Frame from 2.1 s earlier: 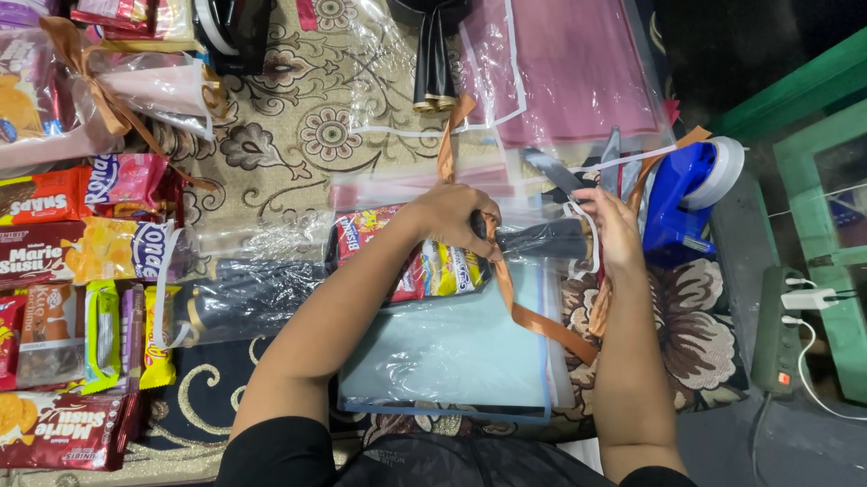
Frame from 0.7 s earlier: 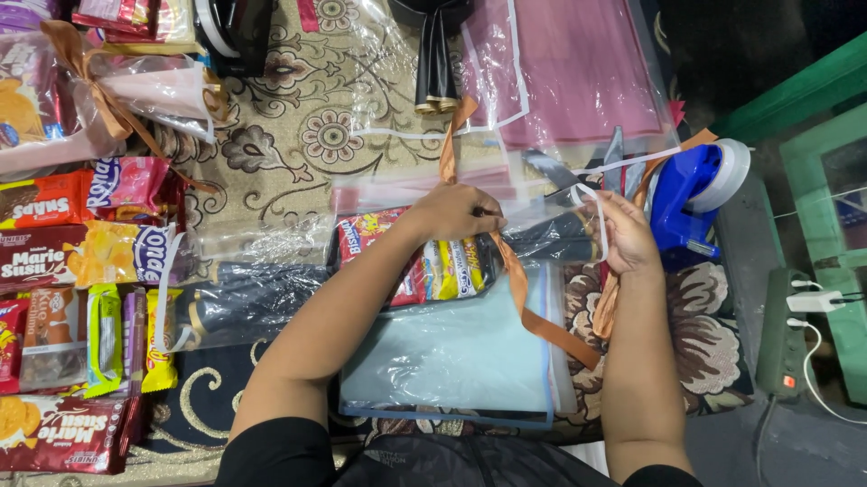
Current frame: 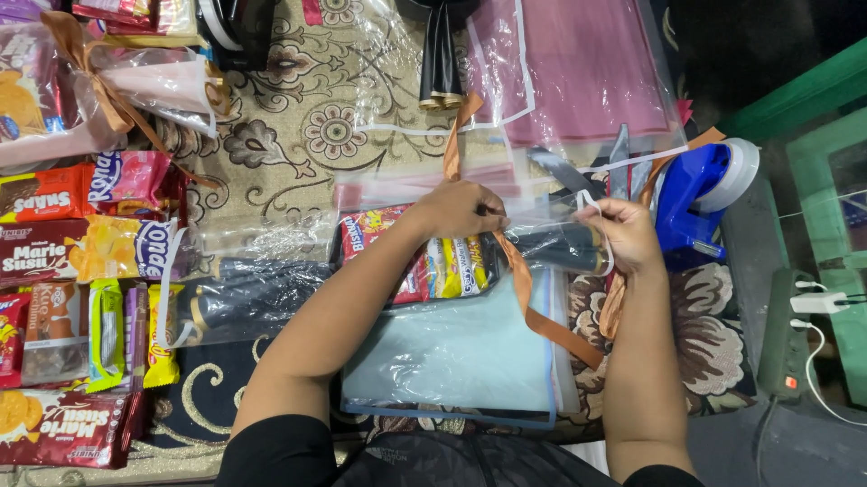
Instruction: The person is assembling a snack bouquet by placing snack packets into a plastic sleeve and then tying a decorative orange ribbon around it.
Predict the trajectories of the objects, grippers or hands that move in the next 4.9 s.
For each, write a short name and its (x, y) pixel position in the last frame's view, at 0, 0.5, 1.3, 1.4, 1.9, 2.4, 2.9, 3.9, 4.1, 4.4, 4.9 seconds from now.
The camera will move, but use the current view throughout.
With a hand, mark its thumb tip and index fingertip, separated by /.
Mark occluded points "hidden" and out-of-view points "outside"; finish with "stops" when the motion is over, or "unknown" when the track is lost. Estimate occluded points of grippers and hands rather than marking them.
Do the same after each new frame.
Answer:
left hand: (502, 224)/(505, 225) (501, 226)/(506, 221) (501, 227)/(505, 218) (500, 226)/(506, 218) (498, 224)/(504, 217) (496, 222)/(505, 215) (497, 219)/(499, 221) (498, 216)/(501, 214) (501, 212)/(502, 216) (491, 205)/(498, 206) (496, 217)/(501, 215)
right hand: (579, 213)/(585, 209) (575, 222)/(581, 209) (584, 223)/(575, 213) (578, 227)/(576, 211) (581, 225)/(581, 214) (621, 228)/(606, 209) (593, 274)/(594, 269) (517, 277)/(519, 283) (509, 281)/(514, 298) (505, 285)/(508, 288) (508, 295)/(501, 283)

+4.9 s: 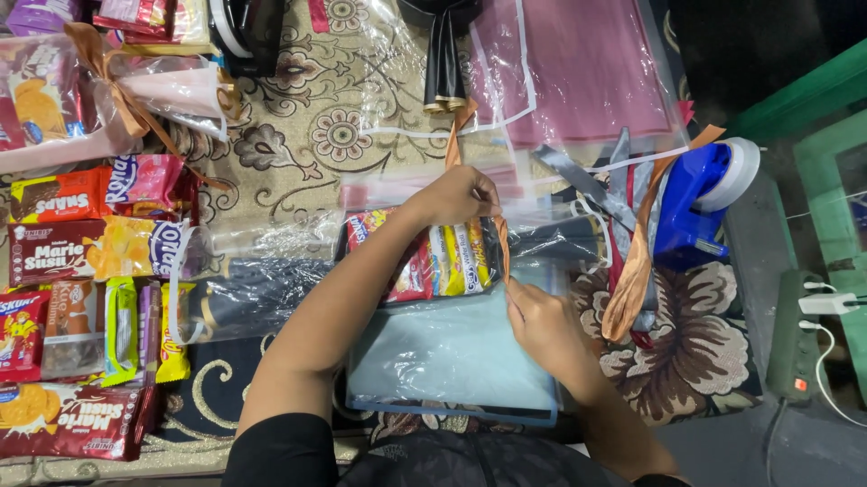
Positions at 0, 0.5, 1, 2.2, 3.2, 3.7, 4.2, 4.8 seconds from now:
long orange satin ribbon: (505, 250) (507, 249) (506, 249) (505, 254) (505, 270) stops
left hand: (499, 217)/(504, 215) (496, 198)/(501, 202) (484, 171)/(497, 183) (513, 194)/(520, 196) (516, 253)/(510, 250) (516, 252)/(512, 244) (517, 248)/(511, 247) (512, 238)/(506, 238)
right hand: (512, 294)/(504, 282) (514, 310)/(509, 280) (515, 333)/(505, 293) (502, 351)/(508, 317) (590, 235)/(598, 225) (590, 242)/(594, 214) (590, 244)/(593, 214) (591, 248)/(594, 204)

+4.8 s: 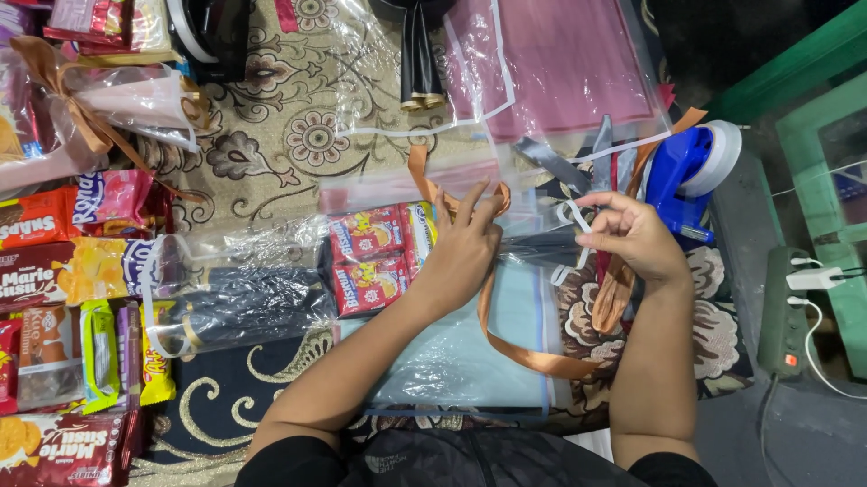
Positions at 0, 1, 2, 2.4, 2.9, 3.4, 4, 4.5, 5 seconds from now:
long orange satin ribbon: (490, 272) (492, 272) (490, 280) (490, 281) (488, 291) stops
left hand: (496, 236)/(490, 237) (503, 231)/(494, 210) (507, 241)/(517, 238) (508, 240)/(518, 236) (512, 253)/(510, 250) (513, 249)/(506, 243) (515, 245)/(508, 233) (504, 239)/(494, 241) (507, 246)/(496, 238)
right hand: (576, 243)/(577, 197) (575, 244)/(575, 230) (576, 254)/(574, 230) (575, 250)/(568, 229) (573, 256)/(568, 228) (572, 250)/(568, 224) (581, 208)/(585, 194) (568, 207)/(580, 189) (589, 186)/(582, 180)

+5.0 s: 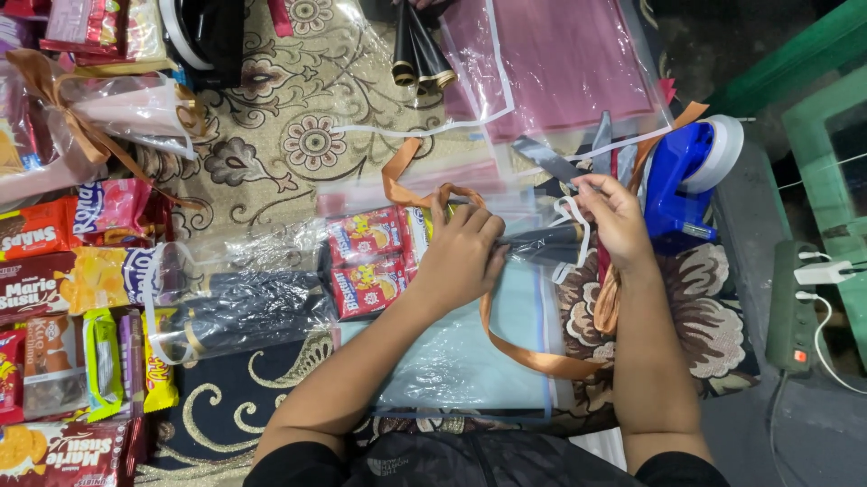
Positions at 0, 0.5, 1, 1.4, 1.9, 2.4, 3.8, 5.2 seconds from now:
left hand: (505, 246)/(493, 239) (503, 247)/(493, 240) (501, 243)/(495, 240) (499, 244)/(494, 240) (501, 248)/(499, 240) (498, 247)/(496, 239) (509, 245)/(511, 225) (508, 243)/(505, 239)
right hand: (587, 183)/(580, 177) (579, 205)/(573, 187) (568, 222)/(562, 193) (551, 213)/(554, 183) (546, 212)/(551, 196) (545, 208)/(551, 200) (582, 205)/(578, 188) (575, 240)/(576, 223)

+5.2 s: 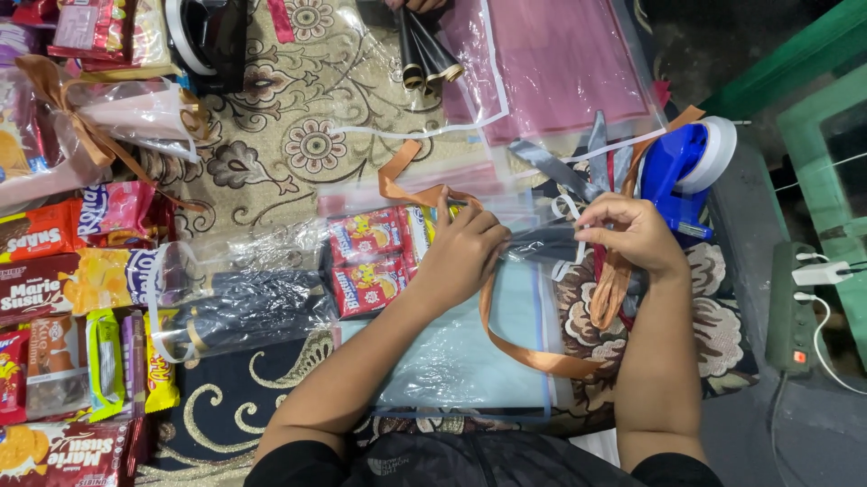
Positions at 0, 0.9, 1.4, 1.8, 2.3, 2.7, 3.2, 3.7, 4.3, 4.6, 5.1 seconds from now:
right hand: (574, 240)/(574, 222) (576, 283)/(570, 271) (575, 273)/(575, 268) (573, 280)/(574, 270) (569, 275)/(572, 270) (569, 272)/(573, 270) (573, 268)/(577, 266) (587, 209)/(579, 215) (574, 213)/(579, 226) (572, 212)/(577, 227) (570, 226)/(579, 227)

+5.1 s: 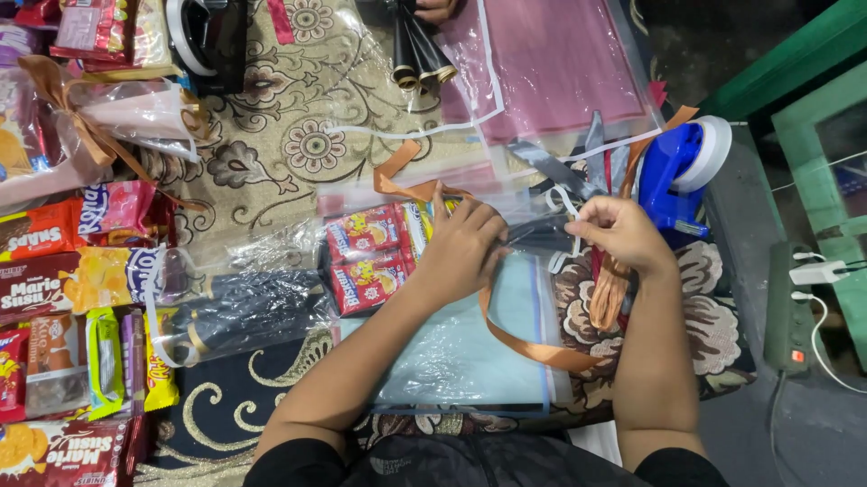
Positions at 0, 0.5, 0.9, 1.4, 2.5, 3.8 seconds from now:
left hand: (507, 248)/(498, 238) (501, 232)/(495, 235) (503, 235)/(505, 224) (508, 245)/(504, 244) (507, 240)/(502, 239) (507, 252)/(507, 245)
right hand: (567, 226)/(575, 226) (560, 228)/(564, 218) (567, 232)/(570, 212) (572, 239)/(585, 220) (560, 231)/(540, 227) (560, 239)/(542, 231)

